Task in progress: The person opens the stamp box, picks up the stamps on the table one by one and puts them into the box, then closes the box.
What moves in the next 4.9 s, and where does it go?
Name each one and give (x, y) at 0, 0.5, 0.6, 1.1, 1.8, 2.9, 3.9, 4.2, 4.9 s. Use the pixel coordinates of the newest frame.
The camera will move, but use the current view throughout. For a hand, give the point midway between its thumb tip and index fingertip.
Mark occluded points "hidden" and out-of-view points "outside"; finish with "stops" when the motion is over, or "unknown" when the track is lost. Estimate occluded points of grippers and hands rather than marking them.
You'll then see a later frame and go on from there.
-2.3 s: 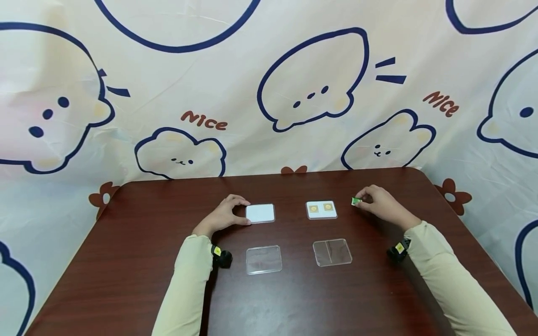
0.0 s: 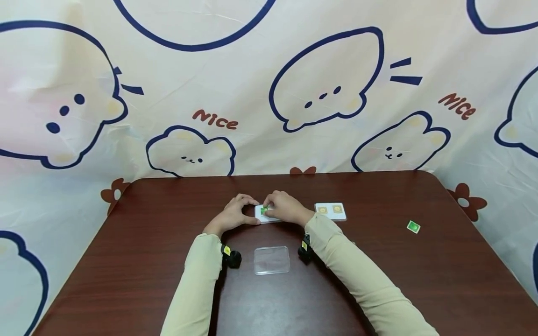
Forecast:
right hand: (258, 212) (257, 212) (257, 212) (260, 210) (297, 209) (380, 217) (407, 226) stops

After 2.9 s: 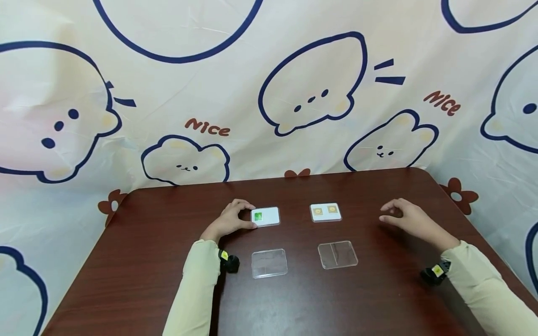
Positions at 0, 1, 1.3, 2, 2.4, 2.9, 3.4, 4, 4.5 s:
small green stamp: hidden (407, 222) (407, 223) (405, 224) (401, 223) (401, 223) (394, 222) (359, 210) (324, 204)
right hand: (374, 215) (401, 223) (402, 224) (399, 226) (396, 224) (397, 225) (388, 223) (355, 210) (321, 205)

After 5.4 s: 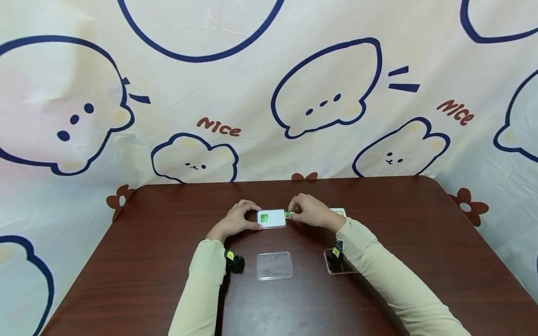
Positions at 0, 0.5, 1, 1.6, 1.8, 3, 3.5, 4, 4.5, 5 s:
small green stamp: (288, 215) (280, 217) stops
clear plastic lid: (274, 266) (274, 266) (274, 266) (274, 266) (274, 266) (274, 266) (274, 266) (275, 266) (276, 262) (277, 248)
right hand: (285, 215) (275, 217) (273, 218) (273, 219) (273, 218) (282, 253) (283, 261) (282, 266) (283, 262) (283, 247)

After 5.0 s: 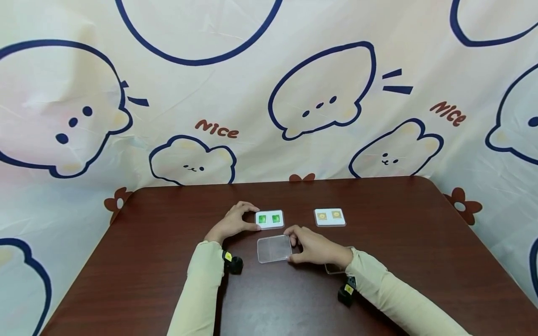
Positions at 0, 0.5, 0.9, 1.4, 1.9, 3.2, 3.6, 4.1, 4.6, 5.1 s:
clear plastic lid: (275, 248) (274, 235) (273, 221) stops
left hand: (255, 220) (253, 217) (252, 217) (251, 218) (253, 218) (253, 219) (253, 219) (253, 219) (255, 213) (273, 201)
right hand: (281, 248) (279, 234) (278, 222) (275, 219) (275, 218) (273, 218) (273, 218) (274, 218) (277, 219) (300, 225)

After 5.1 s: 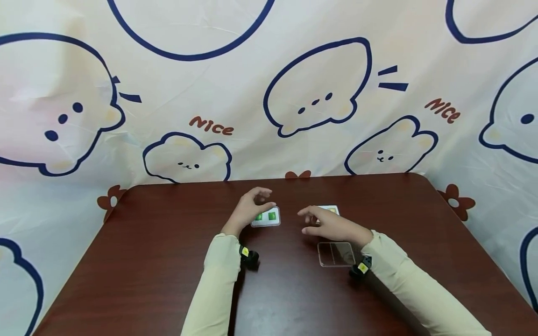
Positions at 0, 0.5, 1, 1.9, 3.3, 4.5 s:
clear plastic lid: (336, 254) (336, 254) (336, 254) (338, 245) (326, 214) (325, 214)
left hand: (268, 199) (299, 202) (312, 207) (311, 213) stops
right hand: (295, 223) (331, 243) (339, 252) (343, 243) (331, 213) (329, 212)

